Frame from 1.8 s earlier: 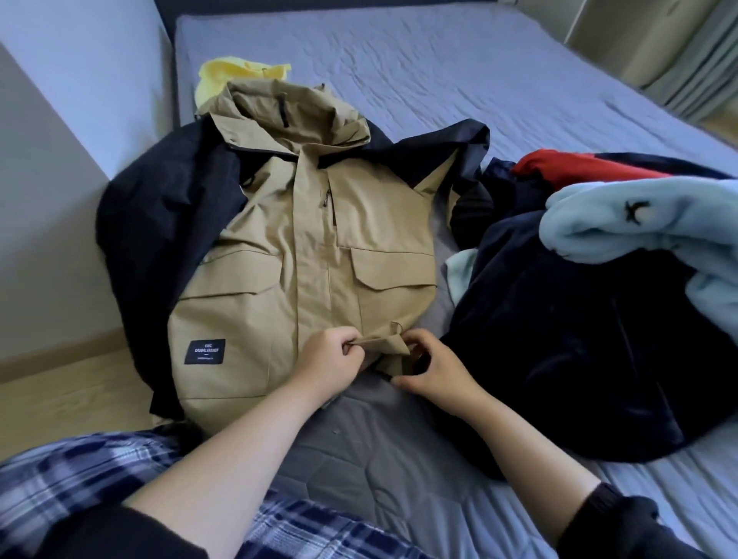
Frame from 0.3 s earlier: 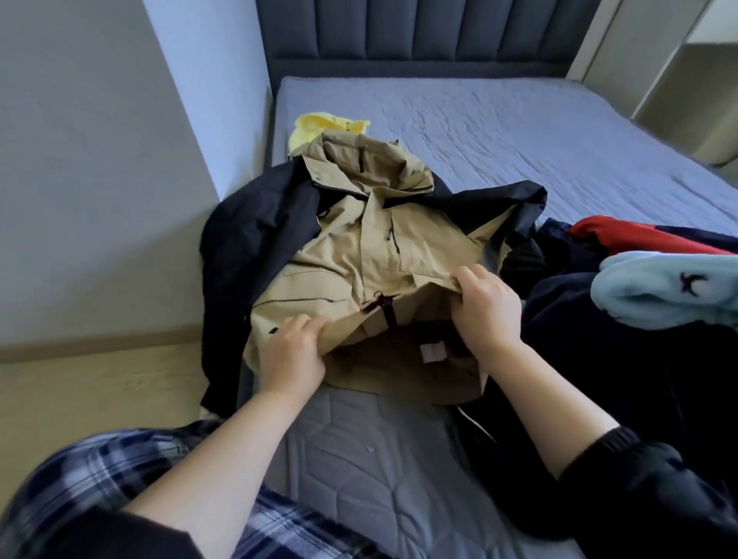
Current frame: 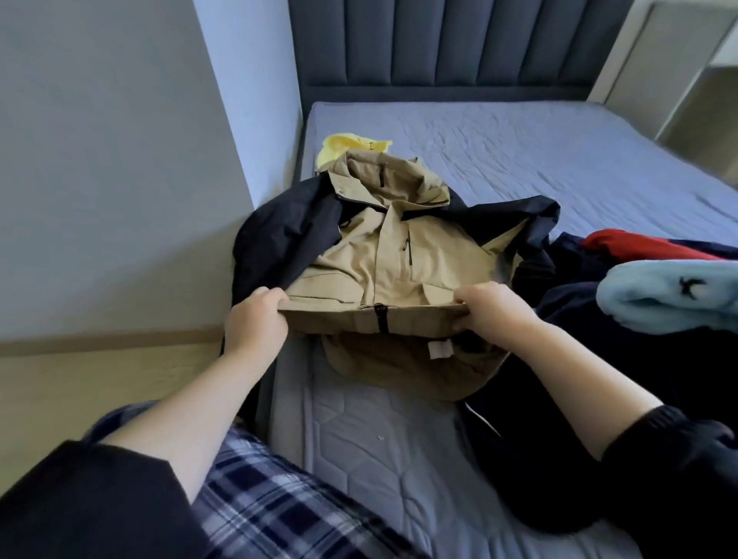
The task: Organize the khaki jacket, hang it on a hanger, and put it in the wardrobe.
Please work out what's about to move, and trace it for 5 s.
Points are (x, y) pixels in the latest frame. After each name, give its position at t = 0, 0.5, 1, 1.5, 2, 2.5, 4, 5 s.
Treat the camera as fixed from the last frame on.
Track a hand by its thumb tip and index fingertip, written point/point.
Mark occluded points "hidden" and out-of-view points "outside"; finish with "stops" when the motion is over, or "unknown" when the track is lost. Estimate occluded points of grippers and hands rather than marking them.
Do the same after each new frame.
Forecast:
khaki and black jacket: (386, 265) (394, 263) (396, 275) (399, 307) (398, 309) (388, 299) (382, 279) (394, 294)
left hand: (265, 312)/(284, 305) (256, 274)/(265, 261) (223, 286)/(232, 282) (273, 391)/(272, 353) (389, 422)/(390, 381) (324, 287)/(324, 268) (319, 243)/(311, 245) (326, 274)/(323, 274)
right hand: (465, 316)/(465, 314) (544, 268)/(537, 264) (577, 270)/(564, 264) (541, 365)/(524, 349) (523, 454)/(539, 446) (372, 292)/(372, 283) (371, 229)/(363, 213) (321, 213)/(313, 214)

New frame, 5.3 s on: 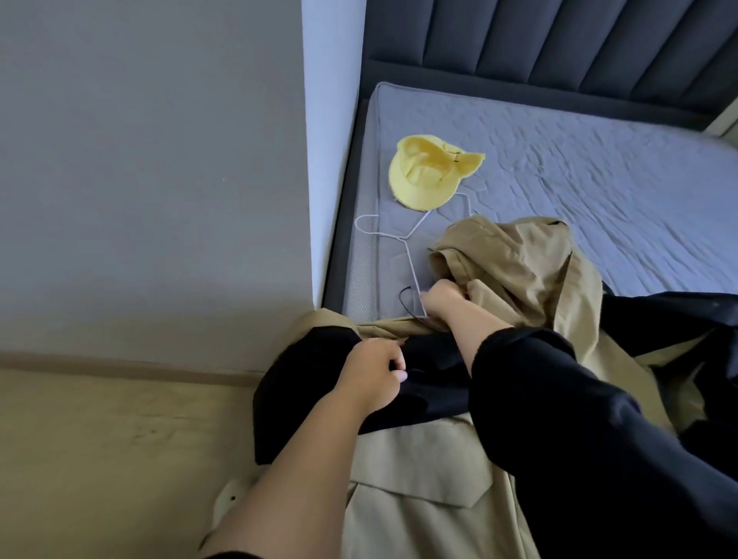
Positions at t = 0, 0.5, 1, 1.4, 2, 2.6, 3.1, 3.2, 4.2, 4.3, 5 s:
khaki and black jacket: (450, 426) (478, 410) (516, 447) (533, 465) (533, 465) (538, 469) (607, 494) (624, 506) outside outside hidden
white wire hanger: (422, 244) (471, 197) (509, 271) (577, 358) (634, 391) (715, 367) outside outside outside outside outside
left hand: (402, 369)/(401, 373) (372, 343)/(375, 350) (393, 347)/(371, 302) (394, 344)/(337, 289) (402, 320)/(410, 312) (501, 367)/(480, 339) (461, 251)/(481, 257) (464, 234)/(484, 239) (602, 317)/(534, 284) (565, 315)/(519, 269) (462, 259)/(475, 263)
right hand: (425, 294)/(429, 294) (450, 225)/(447, 219) (585, 299)/(563, 307) (631, 361)/(660, 387) (653, 377)/(706, 400) outside outside (731, 260)/(695, 250) (678, 206)/(696, 223) (732, 193)/(715, 213) outside

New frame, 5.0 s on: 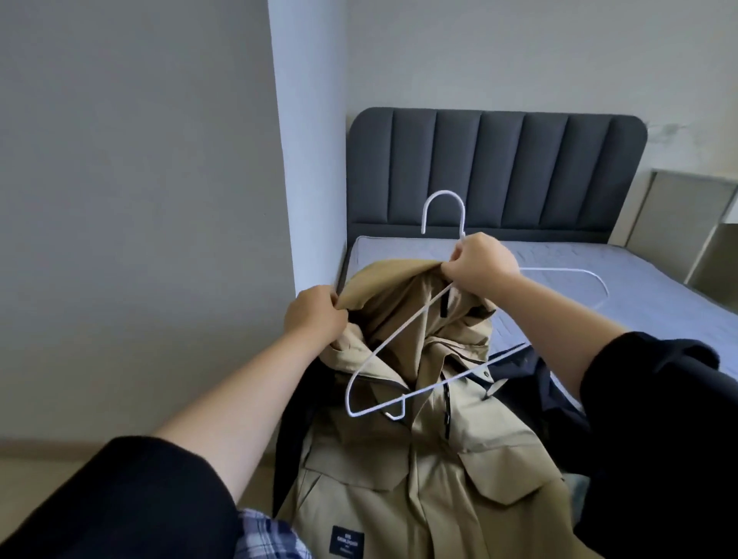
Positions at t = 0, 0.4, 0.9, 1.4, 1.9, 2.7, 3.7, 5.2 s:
khaki and black jacket: (421, 444) (415, 454) (404, 454) (400, 463) (397, 465) (384, 461) (406, 454) (344, 335)
white wire hanger: (470, 317) (494, 306) (440, 332) (408, 335) (353, 336) (357, 341) (324, 339) (291, 180)
left hand: (333, 311)/(337, 312) (321, 333)/(319, 338) (362, 315)/(357, 325) (351, 323)/(342, 312) (315, 339)/(323, 331) (320, 342)/(329, 329) (278, 346)/(286, 341) (261, 175)/(269, 177)
right hand: (450, 264)/(457, 273) (472, 223)/(485, 260) (398, 273)/(411, 307) (368, 277)/(386, 299) (485, 332)/(479, 329) (402, 381)/(403, 390) (489, 316)/(487, 316) (378, 167)/(375, 166)

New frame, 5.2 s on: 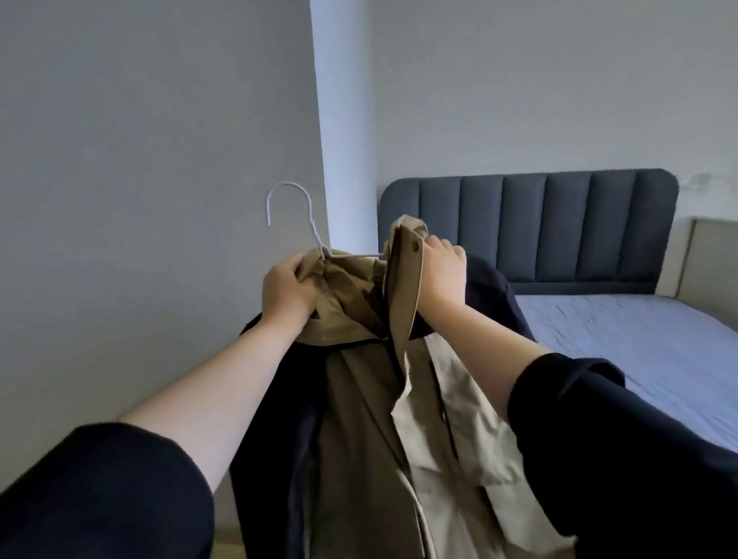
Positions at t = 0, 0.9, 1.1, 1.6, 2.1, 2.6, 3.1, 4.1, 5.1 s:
khaki and black jacket: (398, 426) (6, 340) (20, 348) (91, 368) (111, 373) (154, 380) (159, 391) (403, 349) (458, 507)
white wire hanger: (340, 271) outside outside (18, 204) (83, 212) (134, 203) (171, 216) (383, 70) (461, 380)
left hand: (315, 268)/(322, 269) outside outside outside (29, 189)/(24, 195) outside/(4, 226) (44, 202)/(20, 222) (246, 40)/(237, 70) (422, 391)/(420, 368)
right hand: (415, 255)/(412, 253) (118, 133)/(143, 149) (38, 69)/(37, 90) (153, 153)/(161, 158) (142, 180)/(155, 194) (205, 166)/(199, 176) (245, 190)/(252, 209) (518, 6)/(515, 27) (507, 394)/(505, 380)

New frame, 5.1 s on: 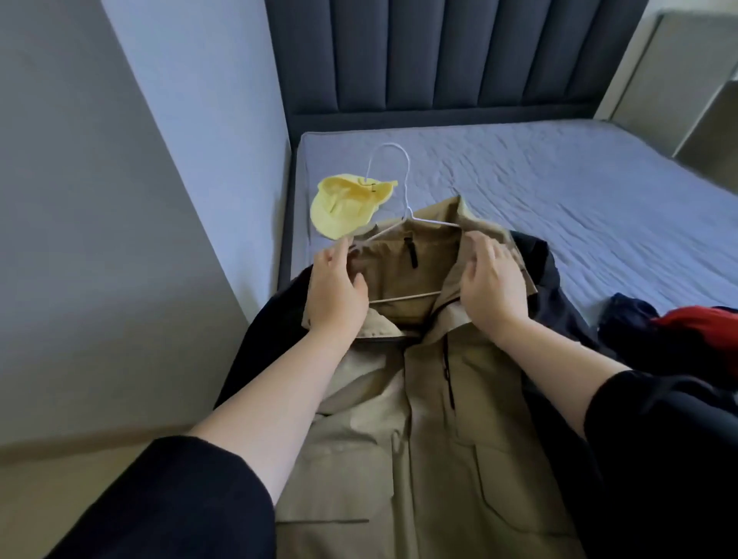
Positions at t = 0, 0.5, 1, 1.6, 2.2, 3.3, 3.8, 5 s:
khaki and black jacket: (409, 409) (405, 414) (415, 429) (419, 435) (412, 443) (419, 423) (413, 421) (400, 425)
white wire hanger: (409, 248) (391, 273) stops
left hand: (354, 271)/(350, 238) (354, 375)/(354, 350) (402, 407)/(386, 365) (404, 414)/(391, 415) (394, 430)/(395, 428) (421, 324)/(408, 343) (411, 337)/(402, 352) (381, 396)/(372, 406)
right hand: (474, 261)/(471, 241) (430, 353)/(425, 352) (430, 377)/(433, 380) (432, 389)/(427, 395) (426, 338)/(418, 340) (439, 292)/(435, 310) (441, 266)/(432, 265) (434, 297)/(435, 298)

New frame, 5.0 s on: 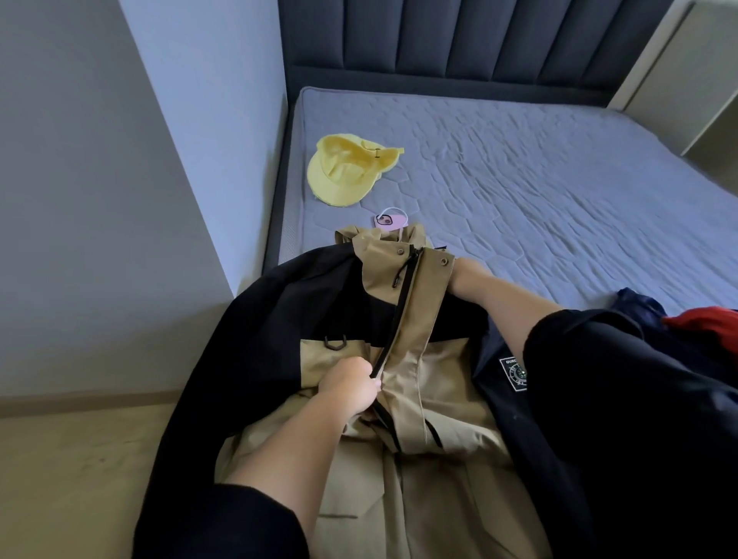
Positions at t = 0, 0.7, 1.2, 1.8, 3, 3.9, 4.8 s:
khaki and black jacket: (392, 409) (387, 417) (386, 415) (379, 391) hidden hidden hidden
white wire hanger: (400, 234) (400, 234) (393, 246) (356, 125) hidden hidden hidden
left hand: (373, 377)/(364, 388) (366, 384)/(355, 394) (366, 382)/(355, 384) (249, 155)/(213, 105) unknown
right hand: (441, 274)/(440, 276) (436, 284)/(455, 273) (428, 252)/(436, 273) (421, 145)/(466, 177) unknown

